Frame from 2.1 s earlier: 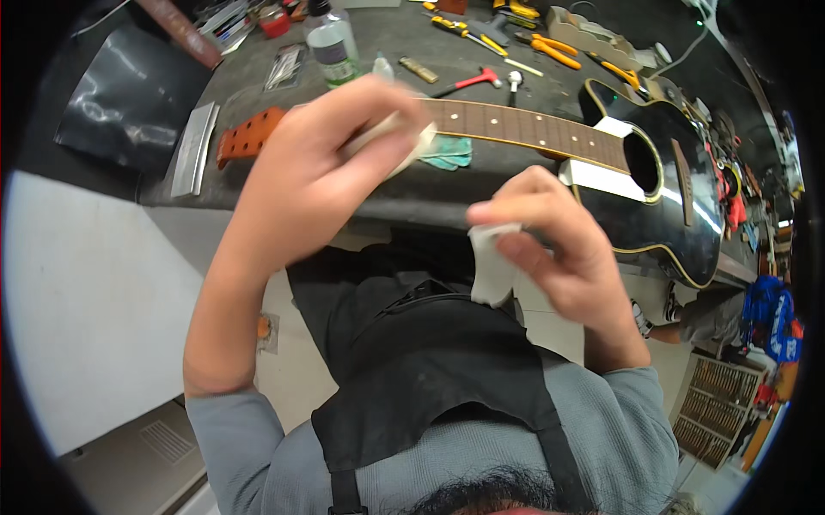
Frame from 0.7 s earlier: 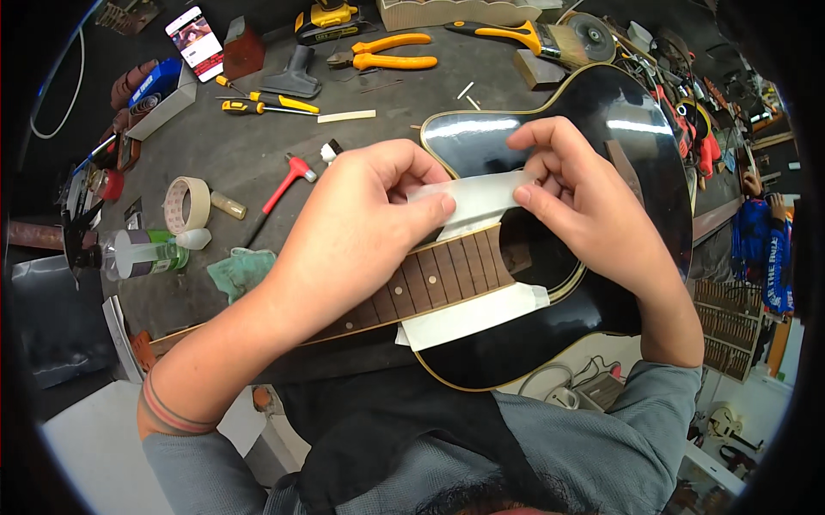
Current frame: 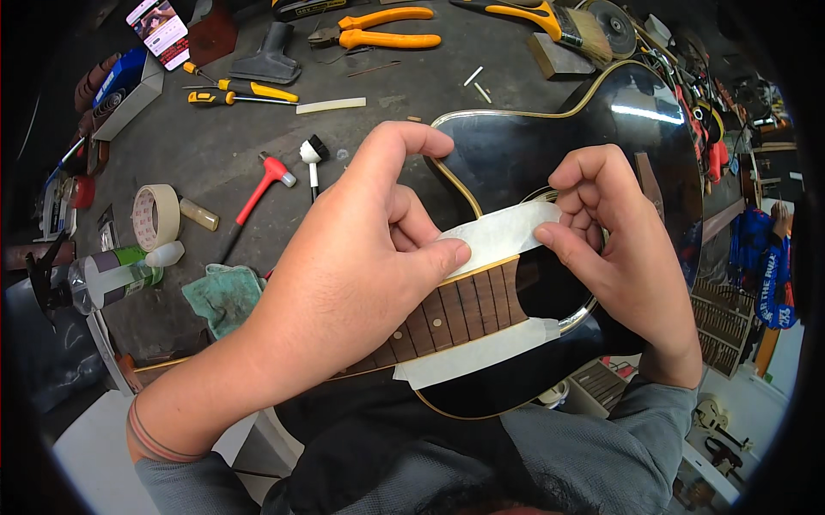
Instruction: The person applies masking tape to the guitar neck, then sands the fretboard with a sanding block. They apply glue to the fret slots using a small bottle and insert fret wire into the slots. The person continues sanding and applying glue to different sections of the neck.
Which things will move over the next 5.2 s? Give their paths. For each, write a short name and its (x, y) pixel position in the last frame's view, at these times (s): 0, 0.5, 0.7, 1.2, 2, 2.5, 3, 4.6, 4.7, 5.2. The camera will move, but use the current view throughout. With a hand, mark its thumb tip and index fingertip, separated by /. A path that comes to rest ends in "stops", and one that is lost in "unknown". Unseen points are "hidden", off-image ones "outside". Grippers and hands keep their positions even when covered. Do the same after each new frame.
strip of masking tape: (496, 233) (495, 231) (489, 231) (507, 222) (499, 227) (505, 222) (460, 250) (464, 246) (464, 245) (462, 259)
left hand: (459, 249)/(438, 159) (458, 249)/(434, 148) (452, 245)/(429, 146) (478, 288)/(491, 244) (488, 279)/(482, 244) (475, 277)/(473, 244) (386, 289)/(368, 283) (432, 243)/(421, 189) (426, 236)/(411, 184) (437, 247)/(430, 248)
right hand: (545, 233)/(558, 184) (542, 226)/(552, 182) (544, 201)/(556, 168) (542, 216)/(548, 209) (519, 243)/(520, 231) (550, 196)/(558, 195) (480, 226)/(456, 214) (497, 238)/(459, 227) (497, 241)/(458, 234) (482, 243)/(468, 237)

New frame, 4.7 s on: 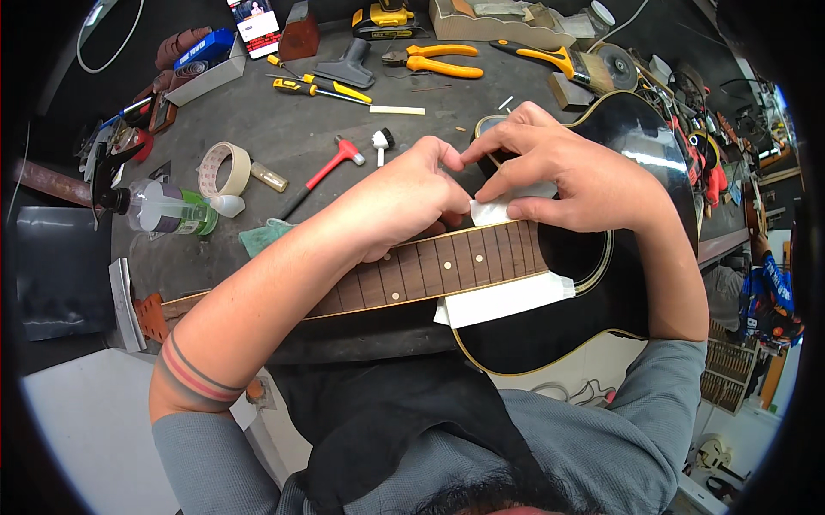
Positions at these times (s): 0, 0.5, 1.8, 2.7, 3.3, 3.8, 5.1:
strip of masking tape: (500, 206) (499, 214) (500, 217) (516, 210) (528, 196) stops
left hand: (469, 205)/(457, 174) (479, 212)/(471, 217) (489, 219)/(474, 230) (492, 218)/(480, 227) (500, 206)/(483, 214) (351, 297)/(352, 255) (149, 329)/(138, 322)
right hand: (523, 210)/(495, 200) (513, 210)/(502, 206) (501, 206)/(499, 203) (510, 191)/(508, 179) (511, 171)/(480, 110) (518, 289)/(499, 235) (345, 320)/(300, 282)

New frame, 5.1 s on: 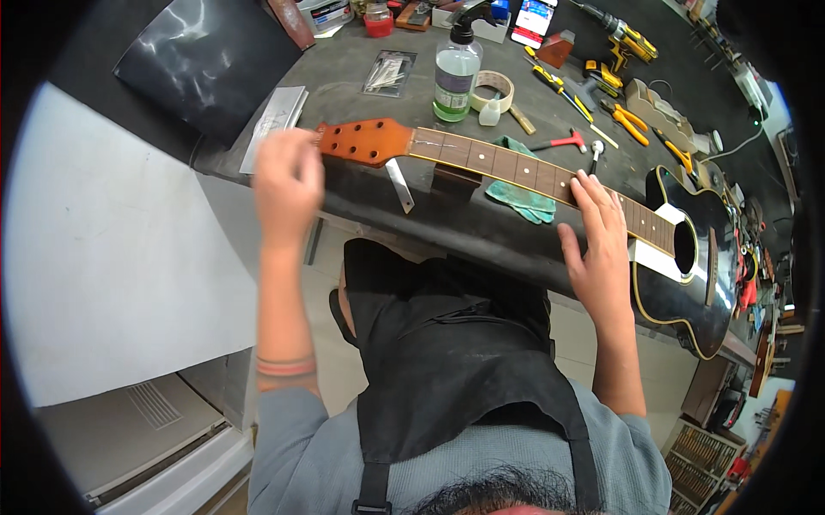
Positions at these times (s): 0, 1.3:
aluminium sanding block: (275, 124) (469, 182)
left hand: (322, 152)/(316, 137) (433, 198)/(485, 158)
right hand: (569, 229)/(576, 181) (450, 392)/(445, 386)

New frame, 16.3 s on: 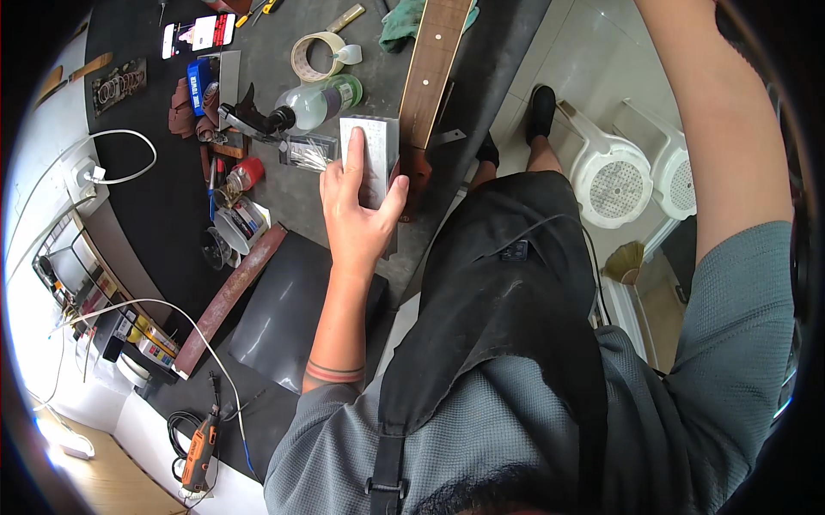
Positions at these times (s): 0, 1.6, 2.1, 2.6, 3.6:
aluminium sanding block: (369, 161) hidden hidden outside outside
left hand: (402, 184)/(360, 131) (487, 14)/outside (480, 18)/outside (479, 19)/outside outside

